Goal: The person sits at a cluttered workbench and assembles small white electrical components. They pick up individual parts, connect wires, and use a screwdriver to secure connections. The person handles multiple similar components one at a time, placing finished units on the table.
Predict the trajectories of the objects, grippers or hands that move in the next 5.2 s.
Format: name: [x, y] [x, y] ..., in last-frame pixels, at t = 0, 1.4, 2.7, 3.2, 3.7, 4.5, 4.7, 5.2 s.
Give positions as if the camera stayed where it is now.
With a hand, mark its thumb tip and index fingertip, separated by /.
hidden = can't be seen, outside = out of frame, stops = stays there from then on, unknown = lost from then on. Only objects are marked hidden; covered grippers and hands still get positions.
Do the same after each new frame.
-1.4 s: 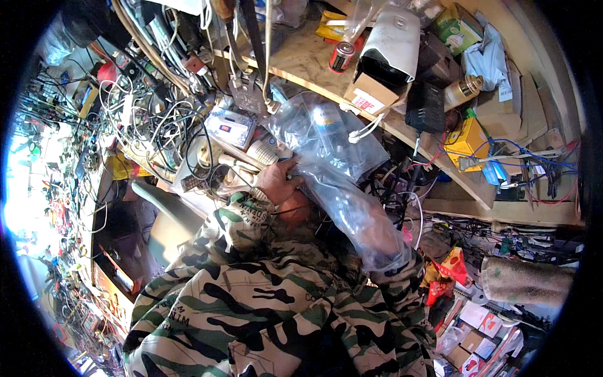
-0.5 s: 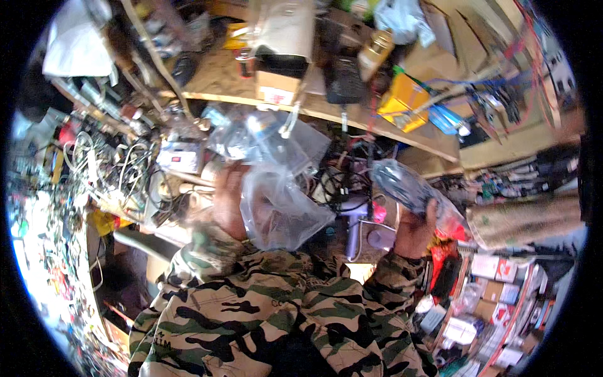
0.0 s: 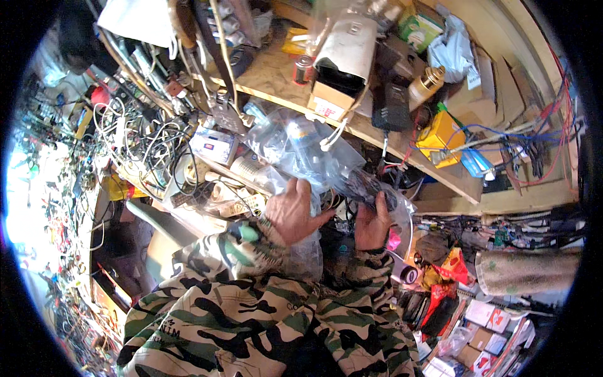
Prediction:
clear plastic bag: [303, 240] [291, 230] [291, 197] [300, 203] [330, 219] [326, 229] [338, 250] [325, 240]
bagged coiled black cable: hidden hidden hidden hidden hidden [430, 237] [426, 243] [366, 220]
left hand: [329, 212]/[305, 192] [280, 237]/[278, 229] [315, 241]/[317, 232] [260, 187]/[257, 158] [287, 185]/[292, 186] [271, 194]/[266, 192] [298, 220]/[292, 204] [344, 236]/[341, 238]
right hand: [377, 195]/[375, 186] [312, 287]/[303, 277] unknown

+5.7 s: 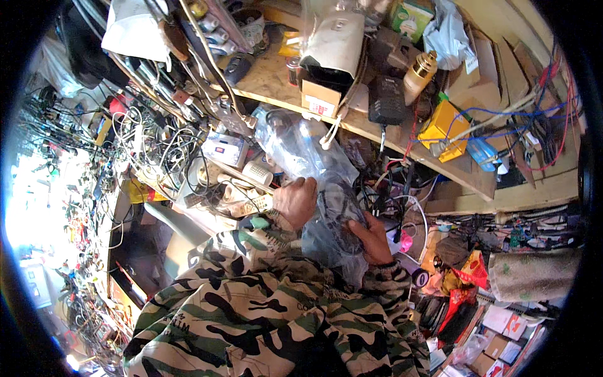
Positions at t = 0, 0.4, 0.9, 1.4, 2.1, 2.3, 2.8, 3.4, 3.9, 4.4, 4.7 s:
clear plastic bag: [330, 247] [314, 237] [344, 232] [358, 239] [322, 259] [324, 259] [339, 269] [256, 279] [228, 237] hidden hidden
bagged coiled black cable: [339, 212] [287, 141] [281, 130] hidden hidden hidden hidden hidden hidden hidden hidden
large plastic bag of parts: [301, 144] [301, 144] [301, 144] [301, 144] [303, 152] [309, 149] [323, 142] [284, 157] hidden hidden hidden
left hand: [314, 194]/[311, 184] [309, 198]/[307, 198] [276, 194]/[273, 187] [315, 229]/[329, 221] [293, 172]/[295, 168] [304, 158]/[305, 156] [346, 176]/[343, 157] [252, 281]/[255, 265] [215, 313]/[222, 304] [210, 322]/[214, 318] [205, 331]/[207, 326]
right hand: [352, 220]/[349, 212] [300, 145]/[304, 142] [331, 226]/[335, 215] [341, 274]/[371, 253] [342, 286]/[345, 258] [345, 287]/[347, 261] [353, 294]/[354, 271] [267, 306]/[265, 261] [253, 245]/[226, 238] [264, 153]/[265, 144] [189, 289]/[191, 286]

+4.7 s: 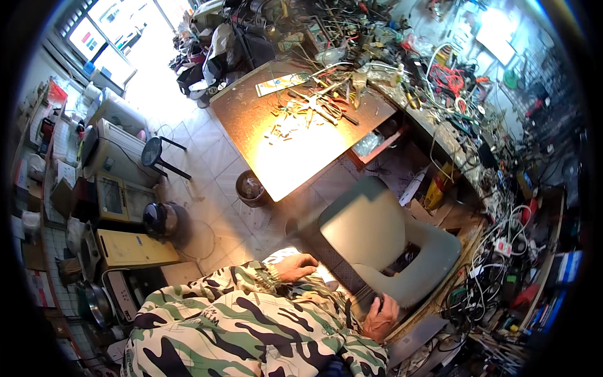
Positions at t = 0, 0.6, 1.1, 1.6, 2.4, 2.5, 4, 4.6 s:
left hand: [315, 268]/[316, 264] [269, 191]/[269, 189] [276, 190]/[270, 190] [269, 197]/[261, 198] [271, 197]/[261, 202] [271, 196]/[261, 200] [296, 125]/[293, 127] [296, 137]/[294, 136]
right hand: [380, 301]/[381, 301] [342, 262]/[351, 266] [347, 239]/[356, 240] [409, 169]/[403, 174] [393, 143]/[386, 142] [394, 145]/[387, 144] [337, 94]/[343, 90] [379, 17]/[377, 13]

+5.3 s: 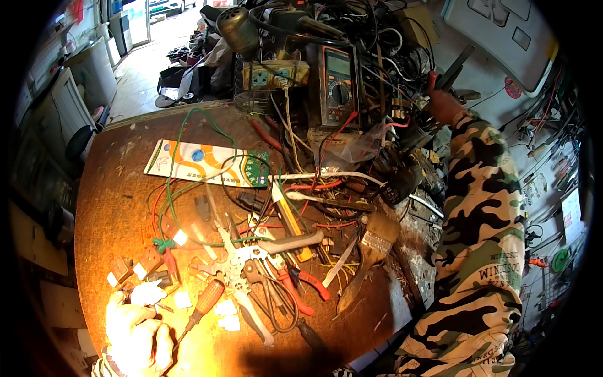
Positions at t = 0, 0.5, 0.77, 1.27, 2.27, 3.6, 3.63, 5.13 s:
crumpled white tissue: [147, 293] [147, 293] [147, 293] [153, 284] [84, 248] hidden hidden hidden
small white bottle with green label: [447, 242] [445, 234] [427, 219] hidden hidden hidden hidden hidden
left hand: [158, 329]/[155, 329] [161, 340]/[158, 341] [165, 334]/[166, 337] [123, 288]/[118, 286] [75, 252]/[76, 244] [108, 289]/[102, 284] [96, 292]/[92, 287] [133, 299]/[120, 282]
right hand: [428, 104]/[426, 96] [512, 120]/[510, 109] [453, 222]/[462, 213] [440, 209]/[448, 202] [232, 287]/[231, 277] [249, 263]/[251, 259] [246, 265]/[247, 260] [166, 307]/[161, 292]

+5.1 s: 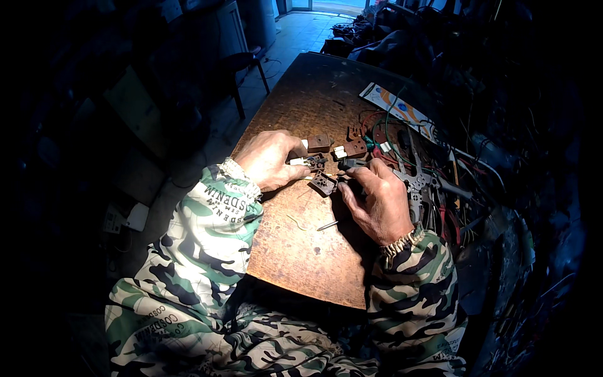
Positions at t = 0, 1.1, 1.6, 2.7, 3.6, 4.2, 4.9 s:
brown plug body with white ceramic tip: [307, 163] [326, 156] [334, 165] [340, 171] [341, 163] [305, 118] [320, 131]
brown plug cover: [323, 184] [342, 169] [343, 174] [347, 169] [344, 170] [308, 124] [321, 138]
left hand: [308, 173]/[300, 157] [326, 171]/[323, 160] [326, 181]/[331, 167] [335, 182]/[339, 164] [342, 164]/[345, 166] [307, 118]/[309, 124] [320, 132]/[320, 136]
right hand: [349, 189]/[355, 175] [354, 174]/[348, 169] [352, 177]/[349, 170] [350, 178]/[360, 159] [355, 184]/[354, 173] [393, 196]/[396, 188] [400, 218]/[401, 198]

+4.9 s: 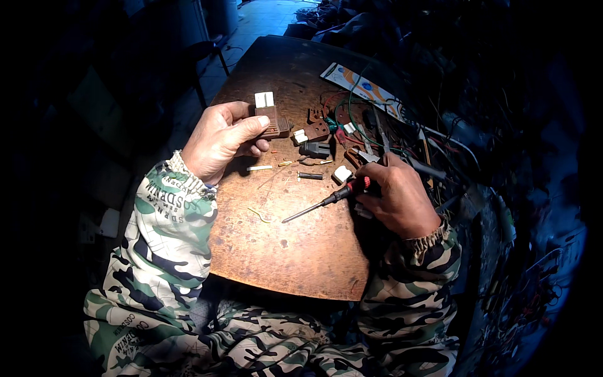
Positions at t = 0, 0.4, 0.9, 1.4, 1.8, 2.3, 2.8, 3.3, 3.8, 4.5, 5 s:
brown plug body with white ceramic tip: [267, 114] [271, 126] [277, 141] [290, 158] [292, 158] [280, 129] [239, 90] [249, 95] [258, 97] [276, 109] [290, 125]
brown plug cover: [269, 122] [273, 133] [278, 150] [290, 166] [293, 166] [281, 137] [242, 96] [251, 102] [260, 104] [277, 116] [289, 131]
red-handled screwdriver: [334, 196] [334, 196] [334, 196] [334, 196] [334, 196] [334, 196] [335, 192] [373, 178] [408, 164] stops
left hand: [267, 116]/[268, 119] [275, 128]/[271, 125] [283, 142]/[279, 138] [294, 157]/[291, 158] [297, 161]/[293, 160] [279, 128]/[280, 134] [234, 90]/[243, 93] [243, 96]/[249, 102] [256, 102]/[264, 105] [268, 117]/[268, 113] [287, 142]/[285, 129]
right hand: [364, 199]/[363, 178] [365, 218]/[374, 195] [404, 202]/[406, 192] [384, 197]/[385, 190] [385, 189]/[383, 179] [381, 181]/[384, 173] [344, 210]/[338, 193] [391, 165]/[389, 154] [297, 159]/[292, 154] [299, 149]/[301, 147] [296, 140]/[297, 135]

